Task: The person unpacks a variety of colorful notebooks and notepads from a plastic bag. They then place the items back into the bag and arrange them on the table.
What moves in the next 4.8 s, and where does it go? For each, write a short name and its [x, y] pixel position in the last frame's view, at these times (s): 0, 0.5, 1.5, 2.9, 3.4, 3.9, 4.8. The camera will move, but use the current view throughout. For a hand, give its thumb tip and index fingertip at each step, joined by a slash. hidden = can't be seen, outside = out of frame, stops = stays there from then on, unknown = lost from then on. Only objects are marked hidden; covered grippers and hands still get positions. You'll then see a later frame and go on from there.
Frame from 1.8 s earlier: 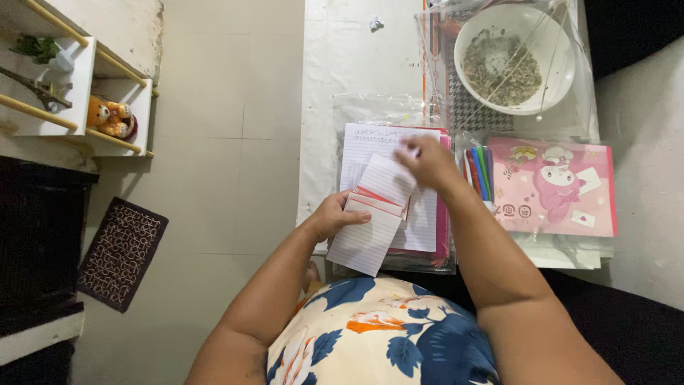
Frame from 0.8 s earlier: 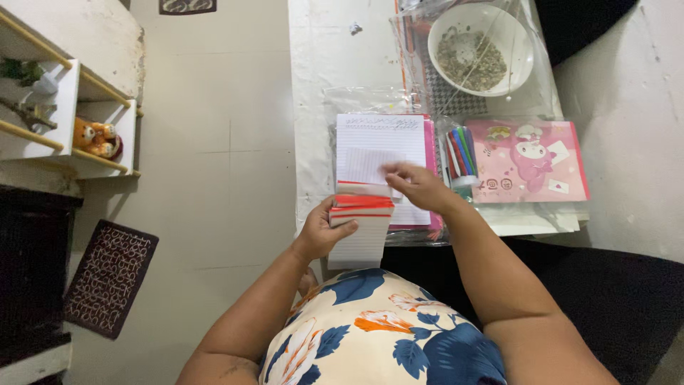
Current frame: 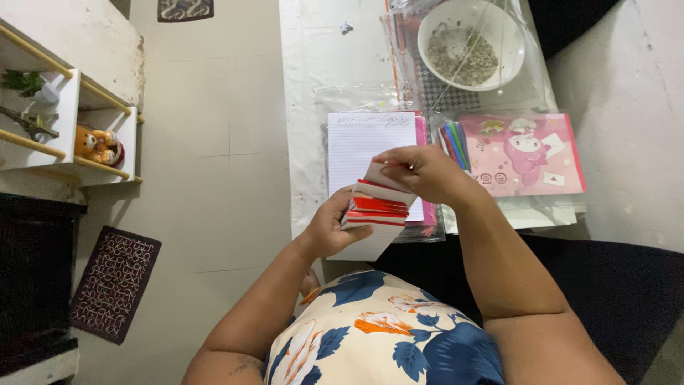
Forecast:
stack of small lined notepads: [378, 207] [380, 208] [370, 186] [299, 56] [292, 47] stops
large white lined paper pad: [369, 160] [369, 160] [369, 160] [369, 160] [369, 160] [360, 156] [387, 172]
left hand: [371, 232]/[371, 201] [373, 225]/[372, 194] [375, 219]/[342, 160] [306, 59]/[295, 67] [311, 98]/[287, 67] [335, 160]/[315, 148] [344, 183]/[328, 162]
right hand: [387, 171]/[380, 159] [385, 173]/[371, 159] [363, 216]/[375, 174] [350, 178]/[361, 150] [356, 175]/[381, 143] [385, 173]/[403, 157] [423, 172]/[429, 159]

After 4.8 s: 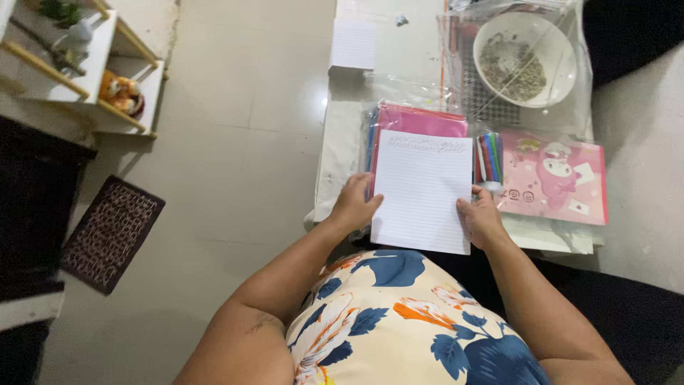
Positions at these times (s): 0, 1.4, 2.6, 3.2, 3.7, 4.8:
large white lined paper pad: [423, 192] [443, 195] [539, 193] stops
pink plastic folder: [421, 124] [421, 124] [421, 124] [421, 124] [417, 161] [337, 185]
left hand: [382, 195]/[369, 171] [411, 198]/[411, 165] [375, 184]/[369, 183] [387, 175]/[390, 175] [397, 164]/[370, 164] [282, 204]/[282, 183]
right hand: [458, 200]/[465, 188] [477, 211]/[481, 200] [536, 225]/[581, 218] [400, 187]/[407, 166] [437, 192]/[466, 172] [440, 194]/[444, 196]

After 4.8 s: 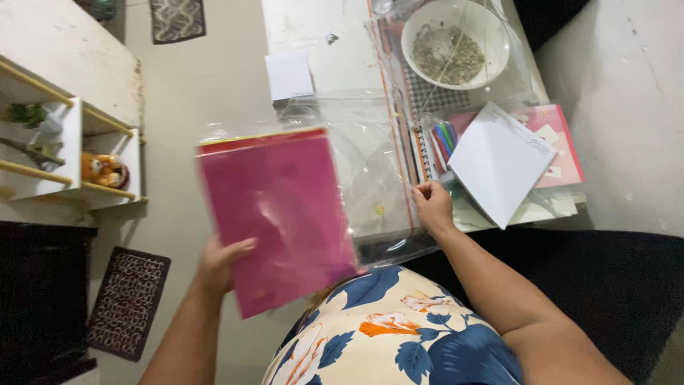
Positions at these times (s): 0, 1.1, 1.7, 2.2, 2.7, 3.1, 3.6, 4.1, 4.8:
pink plastic folder: [280, 219] [363, 186] [360, 183] [370, 181] [540, 134] [524, 166] [517, 166] stops
printed paper label sheet: hidden hidden [374, 236] [374, 236] [374, 236] [374, 236] [374, 185] [353, 177] [363, 178]
left hand: [247, 246]/[247, 225] [337, 192]/[338, 181] [337, 208]/[318, 186] [328, 206]/[315, 194] [326, 213]/[319, 199] [336, 211]/[319, 184] [366, 235]/[361, 208] [350, 186]/[349, 181] [380, 189]/[370, 173]
right hand: [413, 190]/[417, 192] [496, 378]/[478, 356] [399, 230]/[396, 206] [413, 197]/[419, 190] [560, 181]/[568, 168] [534, 207]/[542, 207] [466, 190]/[477, 168] [369, 206]/[372, 196] [373, 194]/[372, 175]

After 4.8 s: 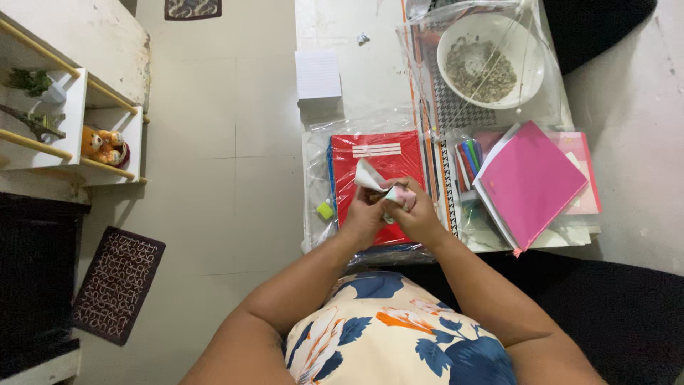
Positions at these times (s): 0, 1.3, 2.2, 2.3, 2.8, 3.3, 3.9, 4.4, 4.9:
printed paper label sheet: [383, 190] hidden hidden hidden [381, 51] stops
clear plastic notebook bag: [374, 166] [374, 166] [374, 166] [374, 166] [364, 208] stops
red notebook: [378, 176] [378, 176] [378, 176] [378, 176] [366, 202] [370, 204] stops
left hand: [390, 199]/[380, 182] [368, 229]/[355, 189] [336, 210]/[319, 201] [331, 209]/[320, 211] [325, 205]/[322, 210] [355, 176]/[349, 164] [361, 175]/[349, 167] [330, 199]/[324, 152] [329, 183]/[332, 174]
right hand: [384, 205]/[385, 185] [398, 63]/[403, 65] [337, 327]/[311, 303] [349, 298]/[325, 271] [393, 241]/[417, 203] [372, 264]/[383, 221] [372, 266]/[386, 219] [399, 265]/[395, 219] [395, 239]/[421, 203]

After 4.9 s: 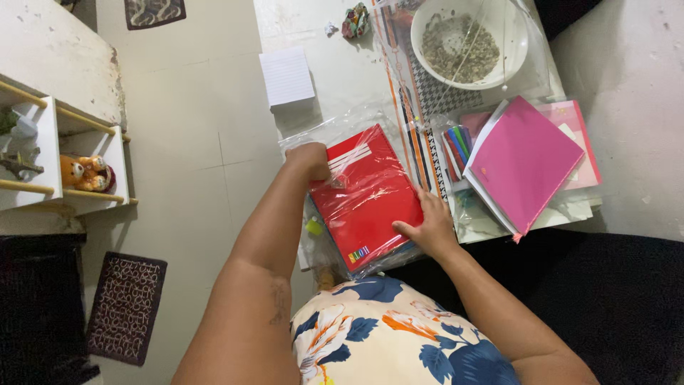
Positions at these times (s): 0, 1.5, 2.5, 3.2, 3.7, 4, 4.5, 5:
clear plastic notebook bag: [362, 201] [391, 212] [367, 223] [394, 228] [373, 196] [381, 210] [525, 169] [565, 76]
red notebook: [363, 198] [394, 217] [367, 226] [396, 234] [376, 200] [375, 207] [345, 208] [352, 204]
left hand: [319, 177]/[322, 167] [358, 217]/[357, 207] [324, 191]/[310, 141] [378, 234]/[388, 203] [310, 193]/[304, 171] [325, 205]/[324, 188] [299, 209]/[309, 198] [309, 205]/[314, 197]
right hand: [396, 227]/[418, 185] [395, 220]/[394, 203] [399, 230]/[416, 170] [396, 238]/[416, 181] [444, 200]/[439, 206] [454, 193]/[438, 195] [610, 173]/[599, 167] [645, 122]/[627, 110]

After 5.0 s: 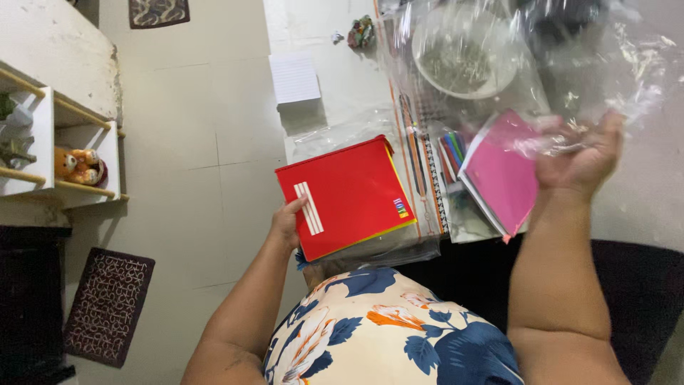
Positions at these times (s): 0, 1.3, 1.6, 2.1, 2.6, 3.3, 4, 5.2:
clear plastic notebook bag: [545, 75] [351, 49] stops
red notebook: [346, 198] [344, 192] [343, 191] [366, 192] [529, 144] [502, 163] [536, 167] [536, 167]
yellow notebook: [401, 192] [388, 226] [303, 243] [302, 180] [353, 195] [352, 198] [446, 129] [521, 172]
purple notebook: hidden hidden hidden hidden hidden [320, 159] [320, 159] [371, 192]
left hand: [305, 197]/[310, 190] [305, 195]/[302, 190] [305, 195]/[278, 188] [295, 211]/[280, 194] [320, 199]/[304, 158] [316, 184]/[301, 173] [375, 154]/[371, 149] [327, 181]/[325, 176]
right hand: [619, 121]/[604, 111] [397, 195]/[407, 172] [389, 203]/[406, 179] [426, 205]/[428, 193] [619, 171]/[624, 159] [552, 163]/[564, 150] [476, 184]/[479, 161] [419, 225]/[439, 196]

